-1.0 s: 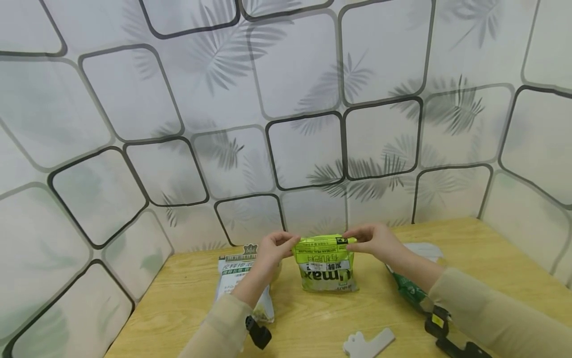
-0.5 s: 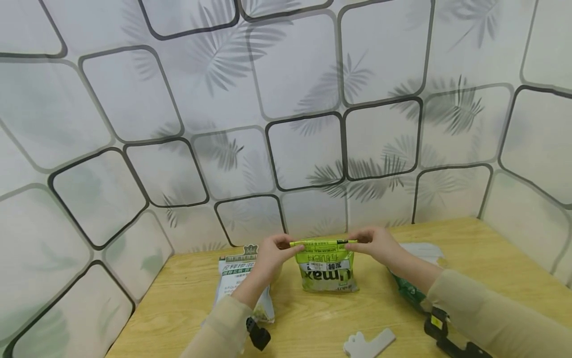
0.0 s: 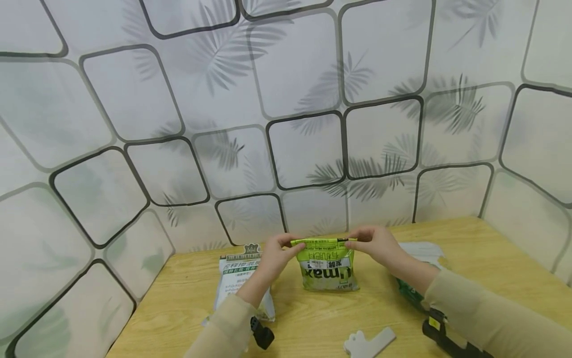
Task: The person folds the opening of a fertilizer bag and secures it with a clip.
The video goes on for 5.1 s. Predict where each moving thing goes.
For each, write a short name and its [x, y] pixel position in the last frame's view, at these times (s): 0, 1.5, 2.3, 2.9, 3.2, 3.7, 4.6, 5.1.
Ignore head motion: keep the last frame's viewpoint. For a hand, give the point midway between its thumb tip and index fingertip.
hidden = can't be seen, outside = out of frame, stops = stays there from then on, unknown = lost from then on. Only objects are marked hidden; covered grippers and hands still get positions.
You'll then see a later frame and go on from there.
right hand: [344, 243] [345, 246] [348, 243] [355, 243] [359, 248] [361, 264] [359, 294] [359, 304]

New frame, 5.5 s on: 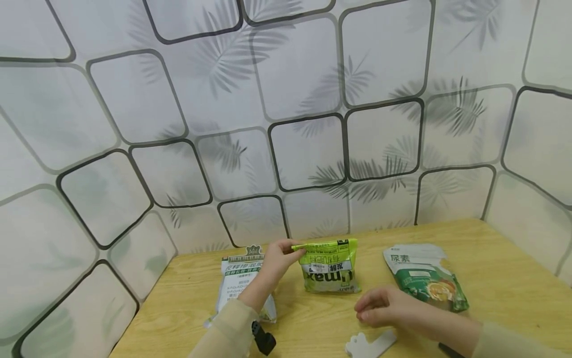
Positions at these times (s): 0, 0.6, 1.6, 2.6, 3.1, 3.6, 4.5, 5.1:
white plastic bag clip: [370, 348] [370, 348] [360, 348] [359, 348] [360, 345] [351, 336] [351, 323] [351, 303]
right hand: [359, 311] [358, 325] [358, 341] [358, 342] [360, 338] [348, 320] [348, 313] [350, 294]

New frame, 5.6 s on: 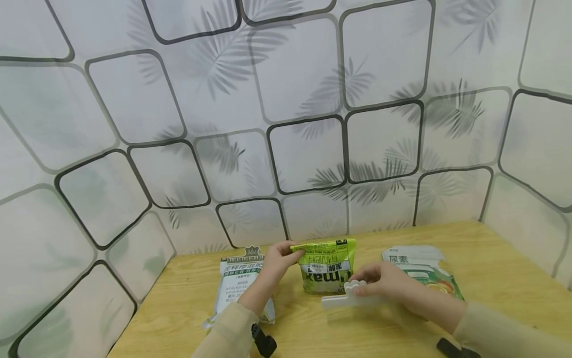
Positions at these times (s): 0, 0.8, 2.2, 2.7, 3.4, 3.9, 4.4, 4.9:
white plastic bag clip: [355, 297] [350, 284] [340, 268] [337, 259] [333, 248] [329, 242] stops
right hand: [352, 286] [346, 273] [337, 257] [335, 251] [331, 241] [328, 239] stops

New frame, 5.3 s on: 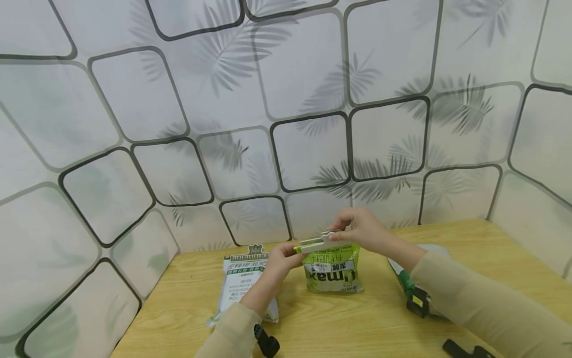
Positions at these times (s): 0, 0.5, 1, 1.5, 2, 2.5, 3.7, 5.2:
right hand: [330, 237] [330, 239] [324, 240] [324, 241] [325, 246] [326, 247] [338, 247] [350, 251]

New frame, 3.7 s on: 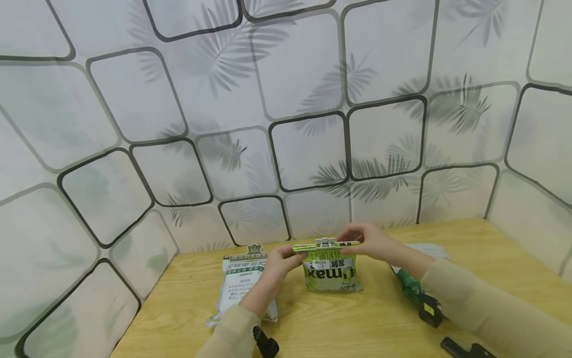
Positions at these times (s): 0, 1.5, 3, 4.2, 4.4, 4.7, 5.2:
lime green Umax fertilizer bag: [330, 266] [330, 266] [330, 266] [331, 288] stops
white plastic bag clip: [325, 245] [326, 245] [325, 240] [329, 253] [328, 255] stops
left hand: [307, 254] [306, 254] [302, 249] [304, 260] [304, 262] [305, 263] [306, 269]
right hand: [337, 246] [348, 250] [350, 249] [353, 265] stops

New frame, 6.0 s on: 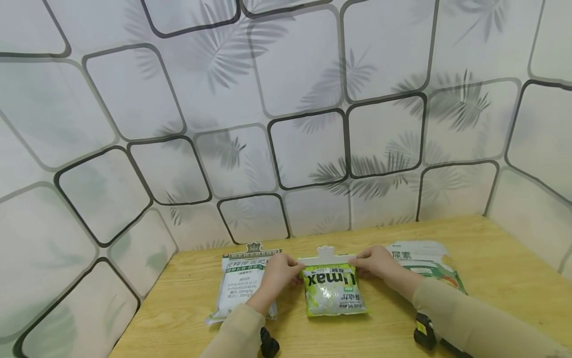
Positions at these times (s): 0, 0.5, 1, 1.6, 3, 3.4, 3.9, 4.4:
left hand: [304, 269] [303, 270] [303, 271] [303, 270] [297, 260] [302, 255] [314, 253] [326, 254]
right hand: [351, 263] [351, 264] [351, 264] [352, 264] [363, 252] [368, 251] [376, 248] [384, 246]

